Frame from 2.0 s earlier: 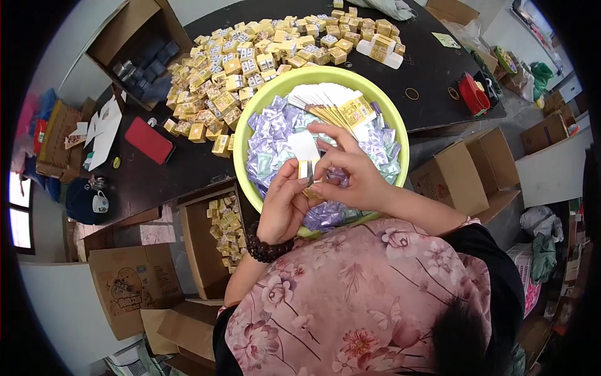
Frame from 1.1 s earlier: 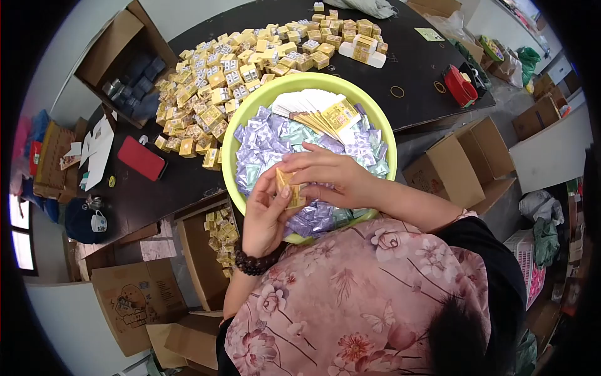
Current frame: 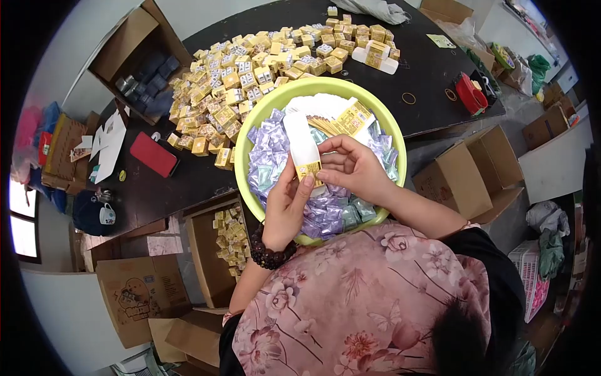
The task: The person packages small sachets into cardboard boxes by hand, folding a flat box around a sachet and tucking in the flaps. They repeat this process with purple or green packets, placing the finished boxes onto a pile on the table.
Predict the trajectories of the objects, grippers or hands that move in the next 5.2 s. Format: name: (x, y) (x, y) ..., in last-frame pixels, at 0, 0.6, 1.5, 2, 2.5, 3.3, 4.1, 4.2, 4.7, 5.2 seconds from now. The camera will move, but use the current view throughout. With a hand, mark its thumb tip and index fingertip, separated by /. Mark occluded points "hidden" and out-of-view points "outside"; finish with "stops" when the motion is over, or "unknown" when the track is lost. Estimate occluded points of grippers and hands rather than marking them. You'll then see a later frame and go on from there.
small yellow cardboard box: (308, 169) (311, 189) (307, 190) (264, 178) (275, 171) (299, 184) (291, 188) (289, 186) (291, 189) (296, 187)
purple sachet: hidden hidden hidden hidden (306, 161) (297, 178) hidden hidden hidden hidden
left hand: (312, 178)/(299, 149) (310, 195)/(300, 171) (309, 196)/(293, 166) (261, 177)/(256, 154) (273, 175)/(267, 158) (278, 184)/(284, 173) (292, 195)/(300, 172) (288, 191)/(297, 170) (286, 186)/(290, 167) (291, 189)/(288, 159)
right hand: (321, 179)/(315, 151) (320, 186)/(315, 177) (316, 180)/(312, 173) (334, 180)/(333, 167) (318, 167)/(320, 160) (322, 180)/(306, 177) (306, 211)/(302, 192) (305, 209)/(298, 195) (304, 206)/(299, 201) (310, 186)/(305, 175)

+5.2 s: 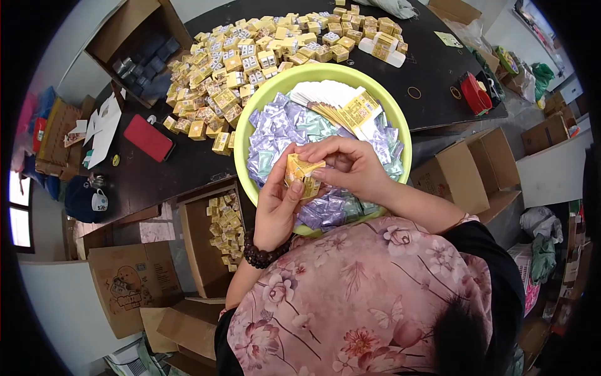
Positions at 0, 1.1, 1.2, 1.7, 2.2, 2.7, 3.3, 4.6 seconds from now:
small yellow cardboard box: (359, 109) (359, 109) (359, 109) (361, 107) (310, 145) (305, 158) (308, 178) (308, 174)
left hand: (297, 178)/(293, 146) (266, 177)/(251, 159) (284, 177)/(271, 159) (300, 181)/(289, 163) (298, 157)/(290, 136) (306, 165)/(288, 131) (304, 181)/(291, 147) (311, 188)/(303, 155)
right hand: (317, 175)/(312, 163) (357, 127)/(372, 95) (356, 126)/(373, 97) (355, 132)/(373, 98) (329, 134)/(324, 133) (313, 174)/(308, 143) (318, 181)/(309, 166) (318, 167)/(312, 156)

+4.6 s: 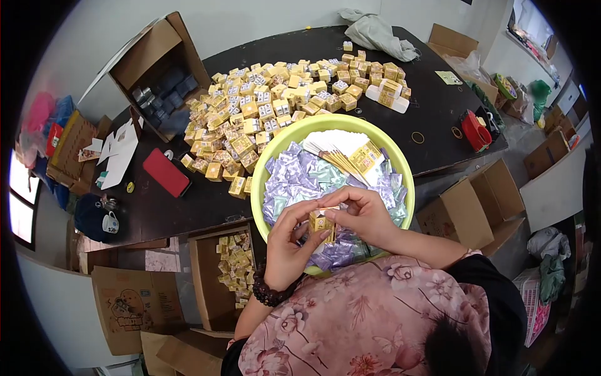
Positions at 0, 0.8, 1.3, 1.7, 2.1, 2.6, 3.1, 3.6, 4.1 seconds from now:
small yellow cardboard box: (322, 223) (290, 216) (279, 209) (305, 216) (317, 245) (315, 237) (318, 230) (239, 238) hidden
small yellow cardboard box: (365, 157) (365, 157) (365, 157) (365, 157) (365, 157) (365, 157) (365, 157) (365, 156) (334, 184)
left hand: (323, 234)/(317, 205) (280, 218)/(274, 205) (271, 215)/(268, 201) (299, 222)/(293, 205) (304, 225)/(315, 216) (310, 231)/(317, 208) (310, 229)/(313, 204) (250, 245)/(241, 221) (313, 210)/(302, 187)
right hand: (330, 216)/(324, 206) (365, 175)/(360, 171) (340, 195)/(341, 184) (331, 214)/(320, 206) (335, 224)/(319, 224) (322, 241)/(321, 235) (325, 230)/(318, 215) (360, 167)/(371, 141) (358, 170)/(356, 165)

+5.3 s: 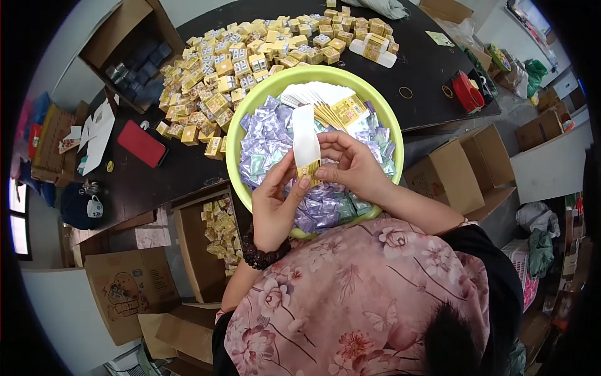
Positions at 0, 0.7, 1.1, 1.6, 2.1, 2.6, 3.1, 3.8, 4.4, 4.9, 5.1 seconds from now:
small yellow cardboard box: (308, 170) (309, 190) (304, 184) (307, 184) (260, 166) (291, 164) (302, 187) (307, 159) (309, 134) (305, 134) (299, 140)
left hand: (305, 181)/(292, 150) (305, 199)/(302, 169) (302, 189)/(284, 160) (306, 193)/(296, 162) (259, 168)/(254, 153) (291, 164)/(287, 148) (298, 163)/(310, 151) (303, 138)/(323, 128) (338, 91)/(345, 89) (342, 93)/(341, 85) (342, 94)/(339, 85)
right hand: (318, 175)/(312, 141) (317, 191)/(310, 178) (315, 181)/(317, 170) (319, 177)/(313, 166) (340, 188)/(338, 174) (326, 163)/(321, 160) (337, 173)/(328, 173) (340, 155)/(347, 145) (347, 134)/(352, 124) (342, 141)/(345, 133) (347, 161)/(347, 147)

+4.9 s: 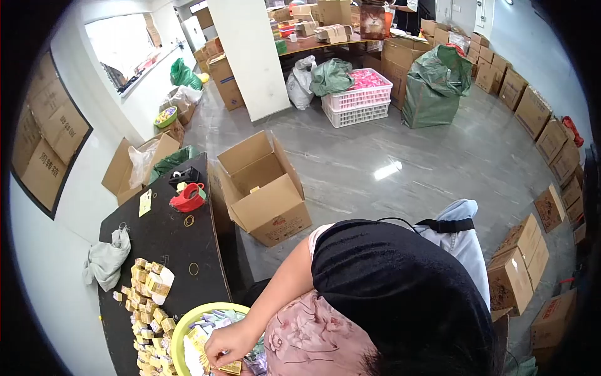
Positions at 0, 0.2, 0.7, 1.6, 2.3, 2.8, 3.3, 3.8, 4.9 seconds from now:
small yellow cardboard box: (198, 338) (198, 338) (198, 338) (198, 338) (193, 345) (194, 373) outside outside outside
left hand: (196, 339)/(190, 334) (197, 337)/(190, 335) outside outside (227, 362)/(212, 365) outside outside outside outside/(201, 375)
right hand: (224, 368)/(219, 365) (235, 370)/(227, 367) (241, 343)/(237, 344) (208, 347)/(183, 334) (209, 350)/(189, 333) (191, 363)/(190, 362) (203, 372)/(187, 368) (210, 373)/(199, 372) (211, 369)/(205, 373)

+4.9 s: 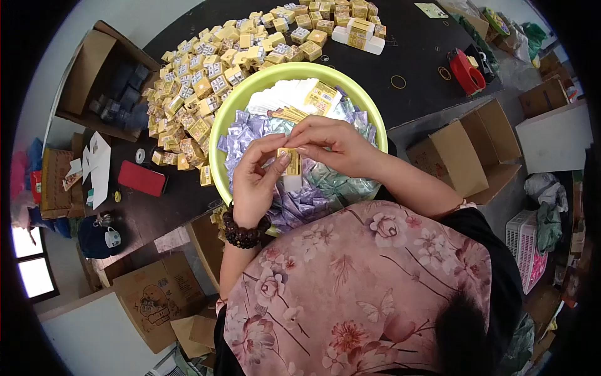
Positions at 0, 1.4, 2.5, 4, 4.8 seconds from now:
small yellow cardboard box: (289, 161) (282, 140) (286, 163) (199, 238) hidden
small yellow cardboard box: (321, 98) (321, 98) (321, 98) (315, 105) (275, 135)
purple sachet: hidden (311, 106) (287, 167) hidden hidden
left hand: (288, 157)/(283, 139) (262, 145)/(277, 129) (273, 153)/(285, 141) (197, 231)/(180, 224) (263, 148)/(256, 128)
right hand: (303, 155)/(291, 147) (319, 113)/(321, 101) (303, 171)/(293, 163) (315, 120)/(323, 85) (304, 126)/(295, 123)

